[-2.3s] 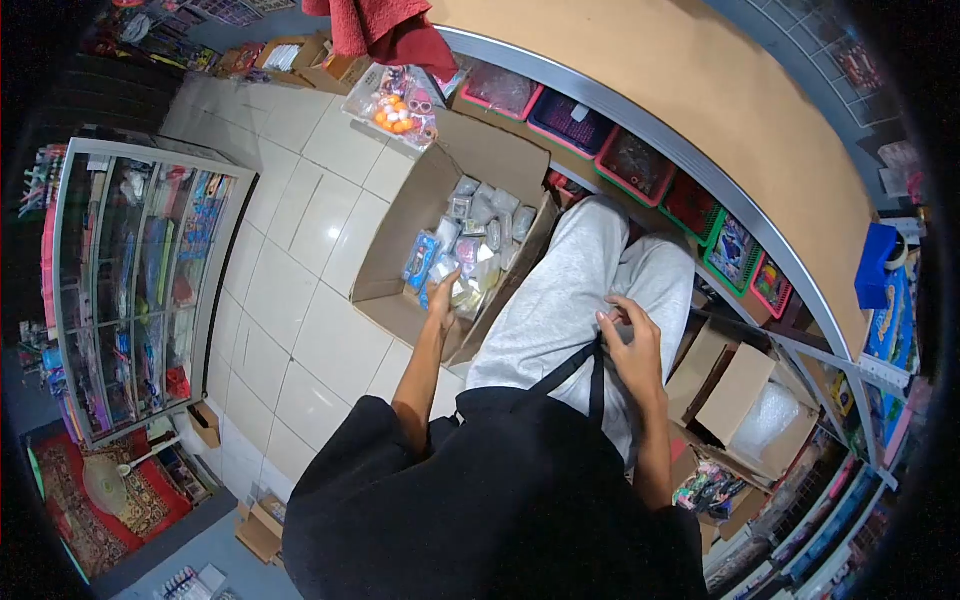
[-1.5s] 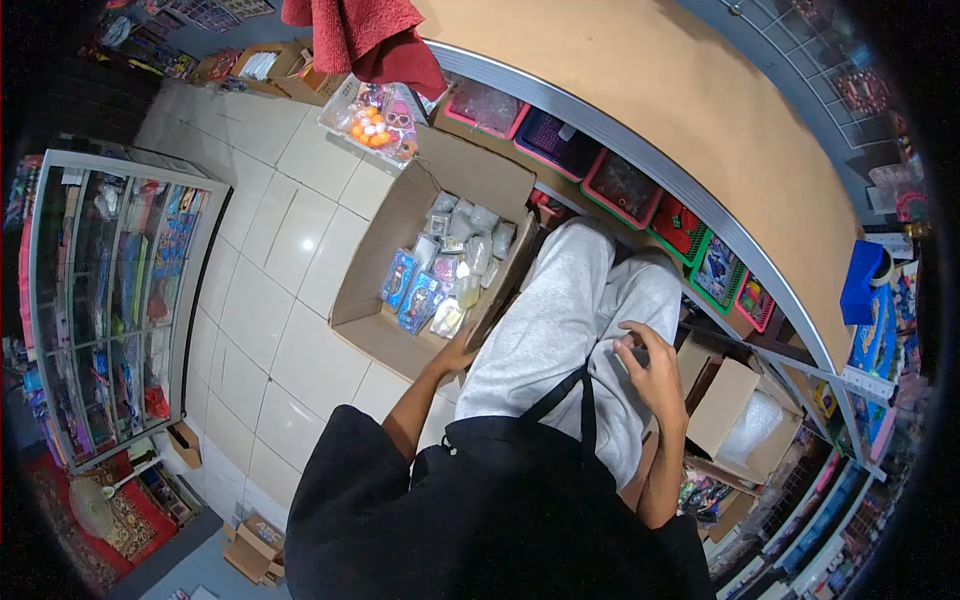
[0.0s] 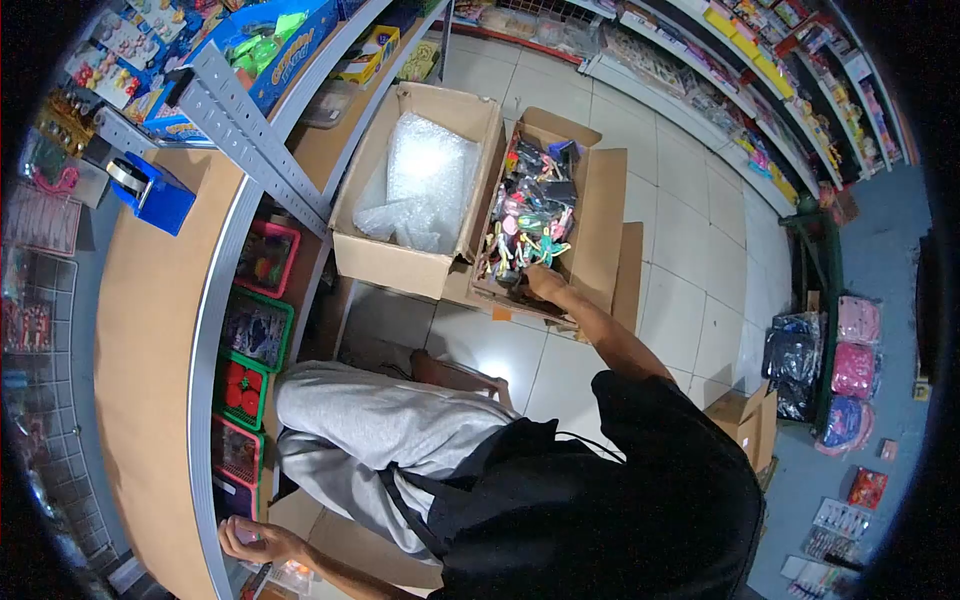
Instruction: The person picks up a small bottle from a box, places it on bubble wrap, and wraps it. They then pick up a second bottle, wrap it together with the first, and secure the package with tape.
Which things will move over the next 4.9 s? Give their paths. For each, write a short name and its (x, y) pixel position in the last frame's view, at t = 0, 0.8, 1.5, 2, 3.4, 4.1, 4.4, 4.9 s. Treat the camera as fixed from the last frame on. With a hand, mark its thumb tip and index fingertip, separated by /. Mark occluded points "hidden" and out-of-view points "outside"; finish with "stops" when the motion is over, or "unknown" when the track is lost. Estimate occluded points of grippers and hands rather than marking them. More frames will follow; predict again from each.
small yellow spray bottle with white cap: hidden hidden (499, 226) (152, 472) (115, 431) (104, 446) stops
left hand: (230, 519)/(225, 522) (234, 503)/(231, 503) (238, 486)/(226, 487) (188, 469)/(144, 460) (127, 431)/(111, 426) (123, 441)/(107, 439) stops
right hand: (525, 281)/(527, 278) (514, 291)/(516, 277) (516, 195)/(498, 196) (165, 480)/(141, 440) (150, 404)/(149, 391) (152, 398)/(151, 388) (151, 400)/(150, 384) (256, 336)/(259, 338)

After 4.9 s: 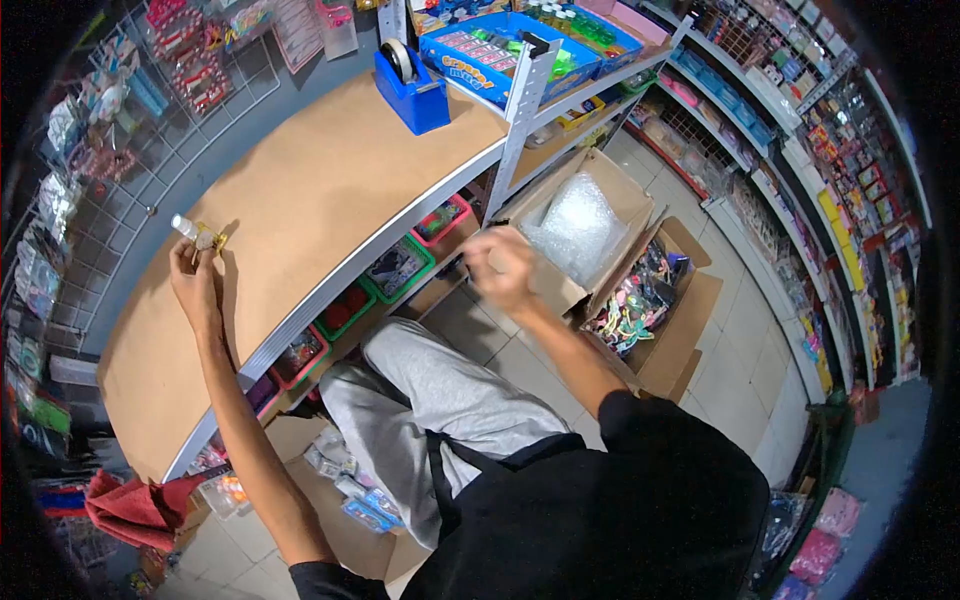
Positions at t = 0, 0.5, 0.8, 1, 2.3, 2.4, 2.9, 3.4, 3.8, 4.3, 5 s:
rectangular bubble wrap sheet: (574, 225) (574, 225) (575, 225) (572, 226) (563, 216) (568, 220) (607, 210) (636, 187) (678, 143) (321, 213) (264, 274)
left hand: (207, 247)/(193, 236) (203, 248)/(192, 235) (204, 246)/(192, 236) (204, 245)/(191, 235) (205, 242)/(194, 236) (206, 242)/(194, 237) (204, 236)/(173, 241) (198, 233)/(159, 249) (181, 244)/(149, 258) (230, 256)/(248, 243) (189, 278)/(187, 269)
right hand: (467, 248)/(467, 251) (545, 249)/(551, 237) (547, 247)/(550, 246) (553, 241)/(554, 244) (560, 217)/(568, 212) (574, 207)/(582, 205) (628, 154)/(638, 149) (692, 138)/(702, 138) (700, 110)/(708, 105) (283, 319)/(281, 279) (341, 285)/(330, 250)

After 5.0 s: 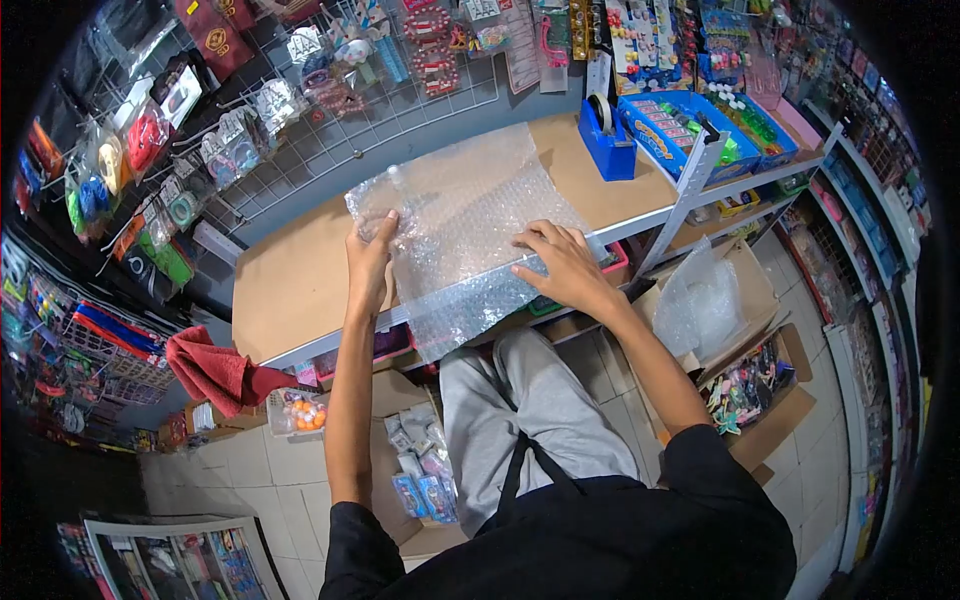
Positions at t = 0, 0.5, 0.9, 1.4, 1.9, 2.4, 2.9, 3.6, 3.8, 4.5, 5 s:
small yellow spray bottle with white cap: (403, 187) (403, 187) (403, 187) (403, 187) (403, 187) (494, 154) (543, 162) (550, 163) stops
rectangular bubble wrap sheet: (468, 237) (538, 198) (460, 256) (439, 272) (449, 269) (441, 241) (433, 231) (428, 221) (427, 218) (420, 219) (415, 216)
left hand: (395, 215)/(392, 209) (459, 294)/(475, 270) (414, 350)/(430, 330) (424, 373)/(426, 308) (414, 284)/(401, 252) (398, 248)/(390, 219) (398, 223)/(396, 198) unknown
right hand: (520, 273)/(520, 243) (519, 231)/(516, 193) (573, 208)/(567, 188) (531, 243)/(537, 220) (414, 204)/(427, 176) (472, 165)/(489, 153) (541, 181)/(557, 158) (544, 190)/(566, 170) (542, 188)/(580, 160) (707, 412)/(728, 400) (721, 405)/(735, 398)

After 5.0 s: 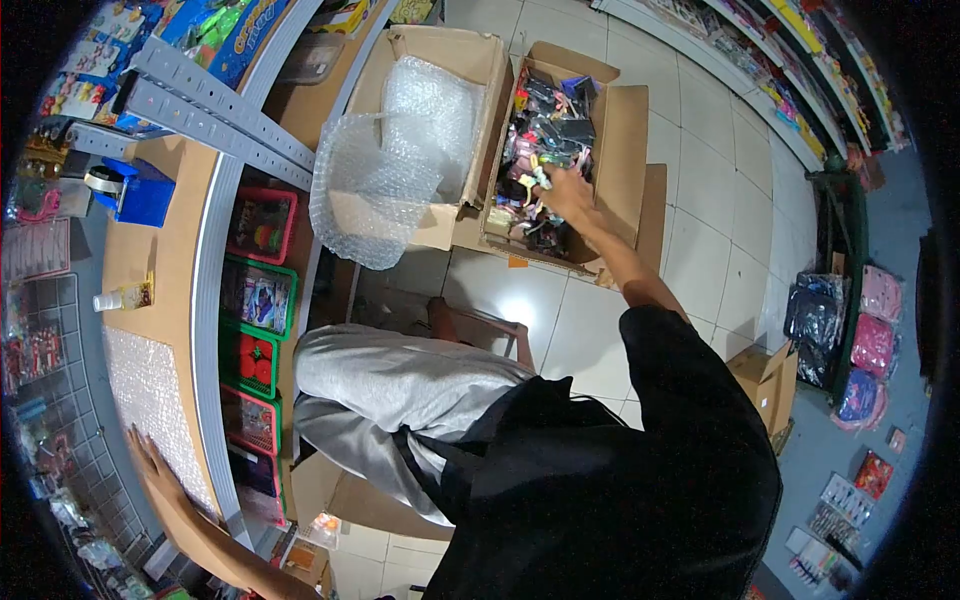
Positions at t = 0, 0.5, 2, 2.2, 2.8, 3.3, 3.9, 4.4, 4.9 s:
small bottle with blue label: hidden hidden hidden hidden hidden hidden hidden (523, 208) (563, 128)
small black item: hidden (505, 191) (494, 206) (494, 206) (494, 206) (553, 134) (568, 145) (568, 145) hidden
bunch of colourful trinkets: (540, 172) (577, 146) (577, 146) (577, 146) (577, 146) hidden hidden hidden hidden
right hand: (535, 193)/(544, 169) (514, 209)/(508, 182) (513, 214)/(521, 178) (509, 220)/(520, 178) (532, 207)/(524, 172) (558, 150)/(566, 121) (518, 215)/(524, 194) (521, 219)/(528, 206) (592, 116)/(559, 102)

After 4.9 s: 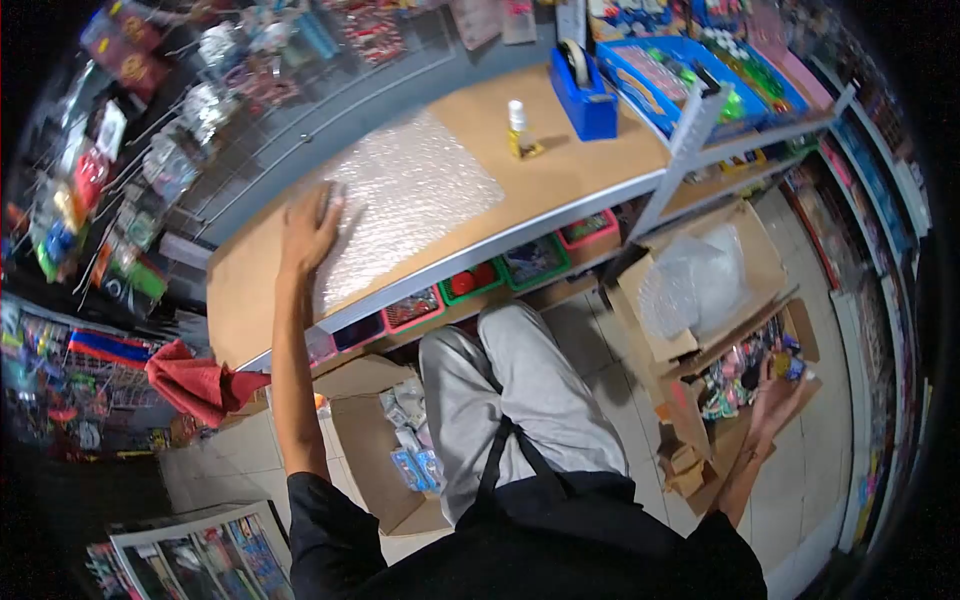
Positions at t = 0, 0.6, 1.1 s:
rectangular bubble wrap sheet: (398, 202) (386, 220) (379, 223)
small bottle with blue label: (786, 364) (366, 206) (363, 211)
left hand: (343, 208)/(330, 185) (363, 254)/(336, 207) (359, 251)/(335, 212)
right hand: (803, 372)/(796, 349) (372, 227)/(371, 186) (369, 224)/(381, 203)

